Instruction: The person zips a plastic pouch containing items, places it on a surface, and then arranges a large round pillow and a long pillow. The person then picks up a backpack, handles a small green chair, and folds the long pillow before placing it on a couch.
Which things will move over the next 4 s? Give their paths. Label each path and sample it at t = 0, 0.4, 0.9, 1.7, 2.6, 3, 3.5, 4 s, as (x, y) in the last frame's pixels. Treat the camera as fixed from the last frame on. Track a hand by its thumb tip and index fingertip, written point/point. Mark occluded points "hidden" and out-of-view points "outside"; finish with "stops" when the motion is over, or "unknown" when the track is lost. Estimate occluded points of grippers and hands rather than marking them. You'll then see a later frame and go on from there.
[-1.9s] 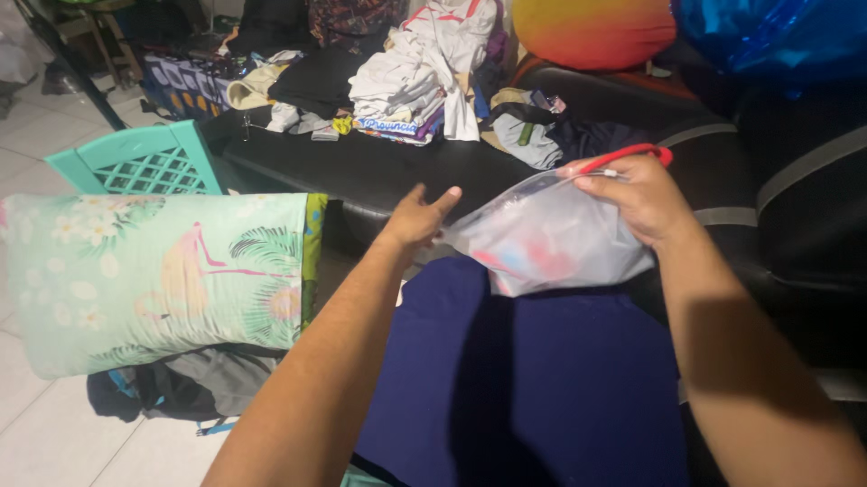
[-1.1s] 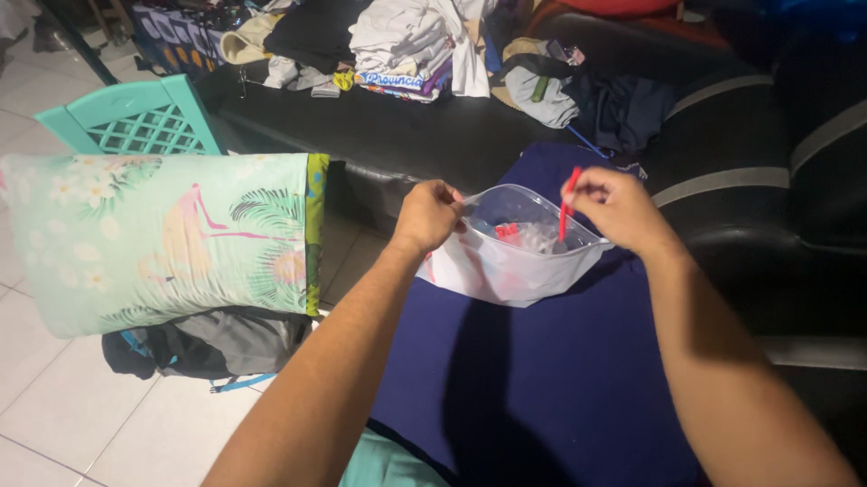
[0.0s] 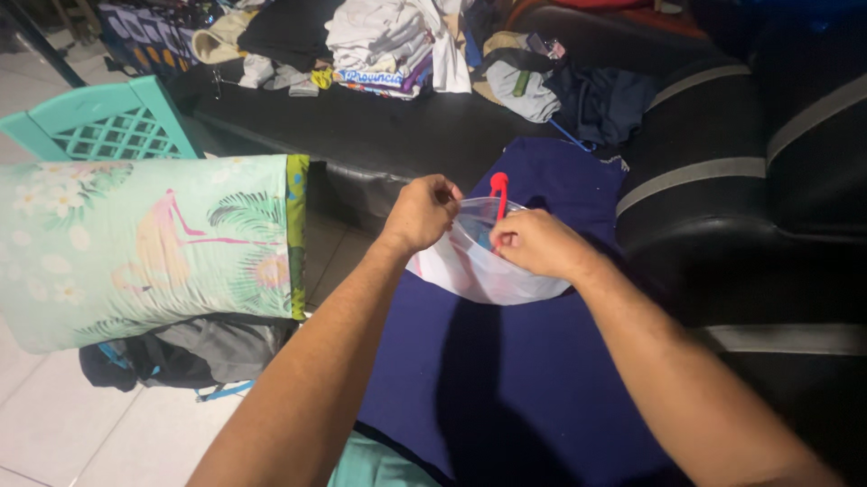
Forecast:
translucent plastic zip pouch: (485, 260) (489, 265) (488, 260) (501, 253) (514, 245) (497, 248) (459, 260) (505, 252)
red flexible strap: (501, 193) (471, 192) (521, 177) (472, 217) (495, 204) (490, 212) (436, 244) (468, 287)
left hand: (456, 203)/(458, 201) (458, 201)/(457, 192) (437, 201)/(436, 194) (472, 248)/(465, 195) (491, 246)/(495, 229) (488, 243)/(491, 230) (519, 247)/(524, 235) (452, 235)/(453, 234)
right hand: (499, 246)/(493, 241) (505, 255)/(497, 257) (524, 231)/(517, 221) (512, 258)/(504, 247) (560, 218)/(562, 211) (555, 220)/(555, 216) (530, 225)/(530, 215) (555, 239)/(541, 209)

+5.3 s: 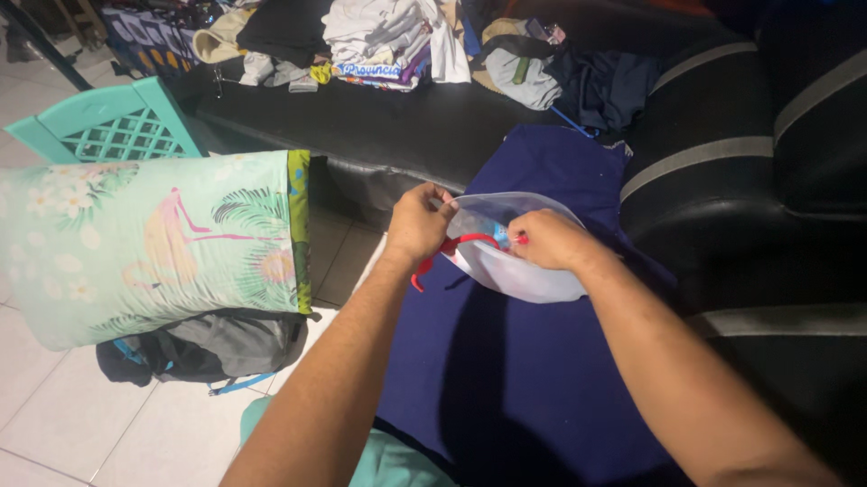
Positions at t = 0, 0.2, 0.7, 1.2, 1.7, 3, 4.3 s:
red flexible strap: (454, 245) (461, 247) (486, 208) (461, 269) (484, 252) (477, 211) (467, 220)
left hand: (454, 204)/(449, 205) (460, 203)/(456, 207) (455, 201)/(455, 205) (455, 201)/(455, 203) (465, 200)/(462, 197) (462, 199)/(462, 171) (446, 195)/(449, 202)
right hand: (516, 251)/(515, 246) (502, 244)/(488, 214) (544, 190)/(538, 188) (474, 243)/(467, 227) (500, 229)/(495, 219) (487, 222)/(480, 202) (490, 241)/(486, 236)

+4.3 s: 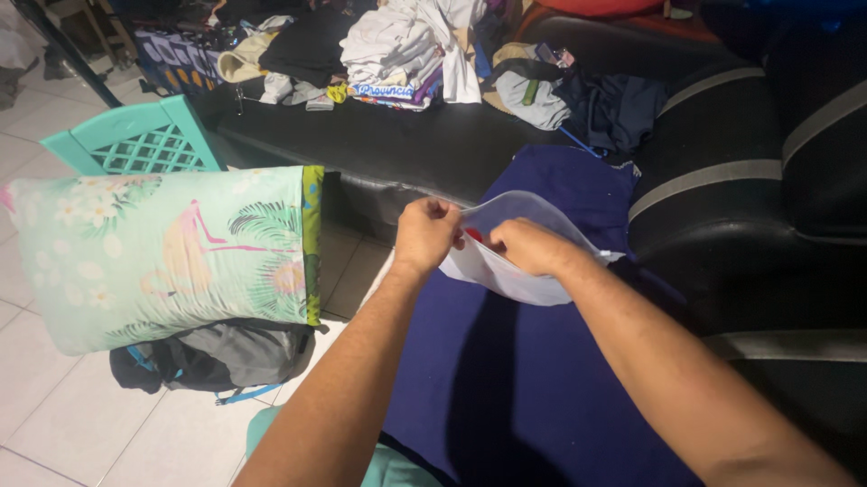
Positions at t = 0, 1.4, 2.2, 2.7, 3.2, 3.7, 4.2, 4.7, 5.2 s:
translucent plastic zip pouch: (515, 257) (500, 254) (507, 248) (488, 234) (535, 231) (520, 231) (524, 206) (506, 246) (522, 247)
red flexible strap: (474, 235) (496, 217) hidden hidden hidden hidden hidden hidden hidden
left hand: (455, 210)/(458, 217) (447, 203)/(443, 208) (433, 201)/(429, 207) (395, 185)/(396, 191) (529, 179)/(527, 129) (539, 148)/(534, 142) (491, 160)/(483, 156) (503, 203)/(499, 200) (478, 203)/(457, 174)
right hand: (496, 256)/(492, 251) (515, 234)/(511, 223) (577, 232)/(579, 233) (578, 204)/(573, 200) (558, 155)/(559, 150) (545, 135)/(549, 133) (613, 118)/(618, 114) (525, 198)/(526, 196) (549, 193)/(548, 192)

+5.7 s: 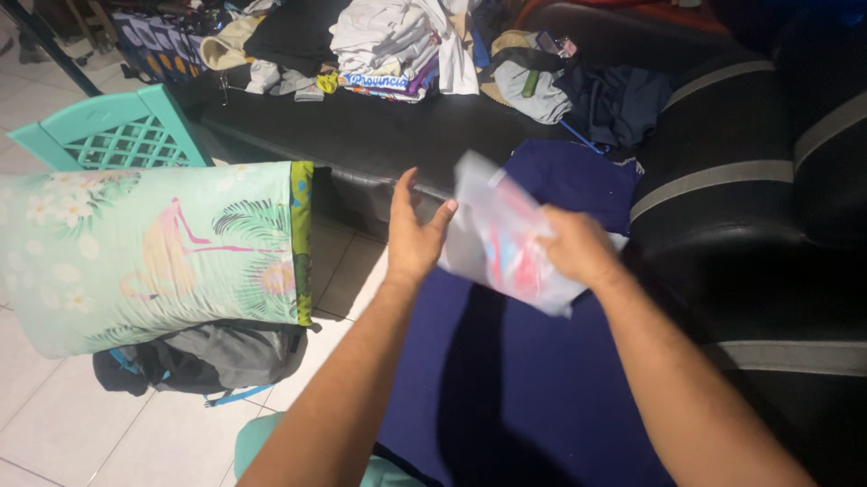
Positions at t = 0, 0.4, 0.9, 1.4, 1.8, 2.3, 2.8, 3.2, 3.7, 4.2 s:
translucent plastic zip pouch: (508, 241) (601, 170) (591, 202) stops
navy blue blanket: (522, 352) (522, 352) (522, 352) (522, 352) (522, 352) (522, 352) (522, 352) (522, 352) (543, 190) (549, 160)
left hand: (452, 208)/(415, 176) (482, 350)/(465, 293) (479, 332)/(465, 287) (462, 293)/(446, 258) (475, 225)/(465, 206) (501, 192)/(494, 171) (498, 171)/(490, 162) (479, 180)/(466, 163) (473, 198)/(478, 207) (441, 139)/(437, 136)
right hand: (536, 240)/(541, 220) (623, 171)/(630, 162) (527, 275)/(540, 256) (560, 255)/(566, 263) (552, 248)/(560, 258) (556, 249)/(558, 257) (558, 251)/(564, 257) (562, 249)/(567, 254) (578, 245)/(581, 253) (576, 249)/(578, 250)

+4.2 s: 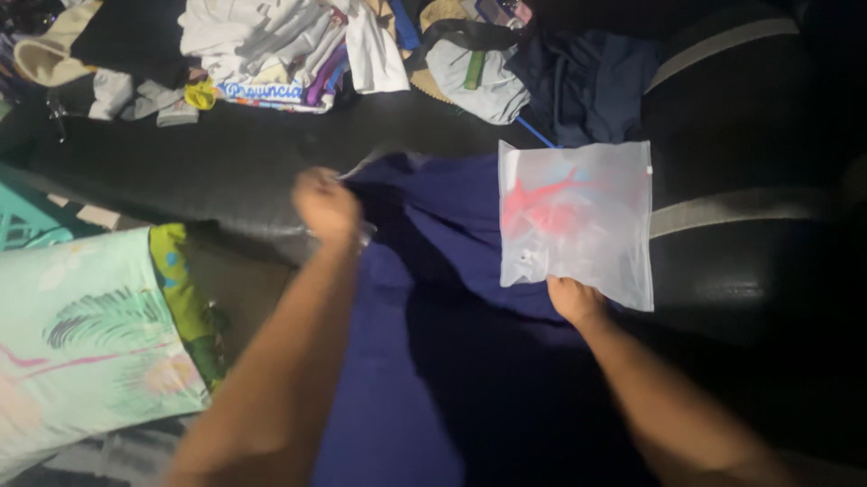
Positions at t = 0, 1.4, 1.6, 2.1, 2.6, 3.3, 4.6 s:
translucent plastic zip pouch: (577, 221) (600, 81) (610, 74) (607, 87) stops
navy blue blanket: (467, 325) (484, 334) (484, 334) (486, 326) (483, 306) stops
left hand: (347, 181)/(341, 177) (440, 422)/(427, 327) (442, 422)/(429, 327) (397, 275)/(384, 262) (339, 208)/(335, 194) (414, 281)/(402, 212) (369, 248)/(336, 206)
right hand: (555, 280)/(560, 276) (642, 109)/(662, 97) (610, 121)/(647, 81) (524, 253)/(552, 214) (528, 252)/(550, 215) (532, 235)/(556, 207) (556, 235)/(593, 213)

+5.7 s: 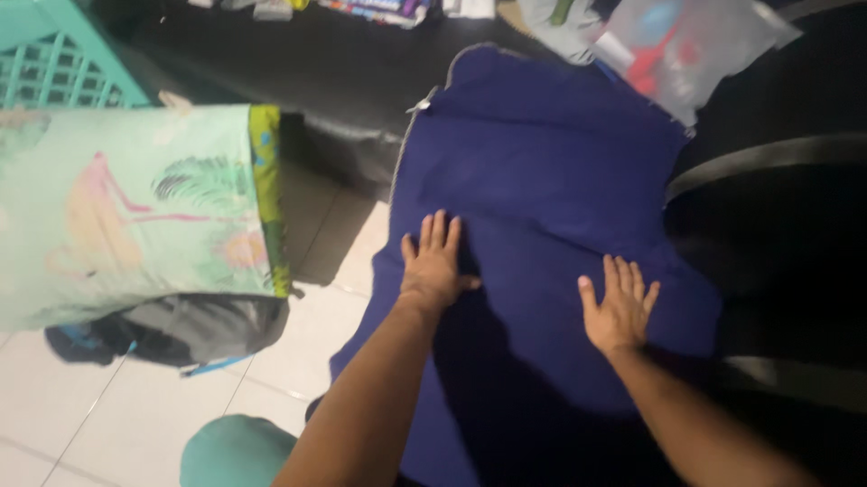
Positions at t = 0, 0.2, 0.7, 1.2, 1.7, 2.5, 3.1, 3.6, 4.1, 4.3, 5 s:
navy blue blanket: (535, 264) (522, 160) stops
left hand: (477, 289)/(455, 221) (465, 294)/(435, 223) (292, 203)/(256, 123) (240, 142)/(197, 56) (295, 98)/(246, 23) (460, 109)/(449, 56) (504, 161)/(483, 104) (507, 163)/(486, 103) (509, 164)/(489, 104) (509, 167)/(488, 106) (314, 27)/(352, 15)
right hand: (584, 279)/(612, 256) (594, 281)/(623, 254) (479, 242)/(507, 205) (450, 179)/(486, 144) (487, 125)/(502, 89) (508, 82)/(533, 48) outside outside outside outside outside

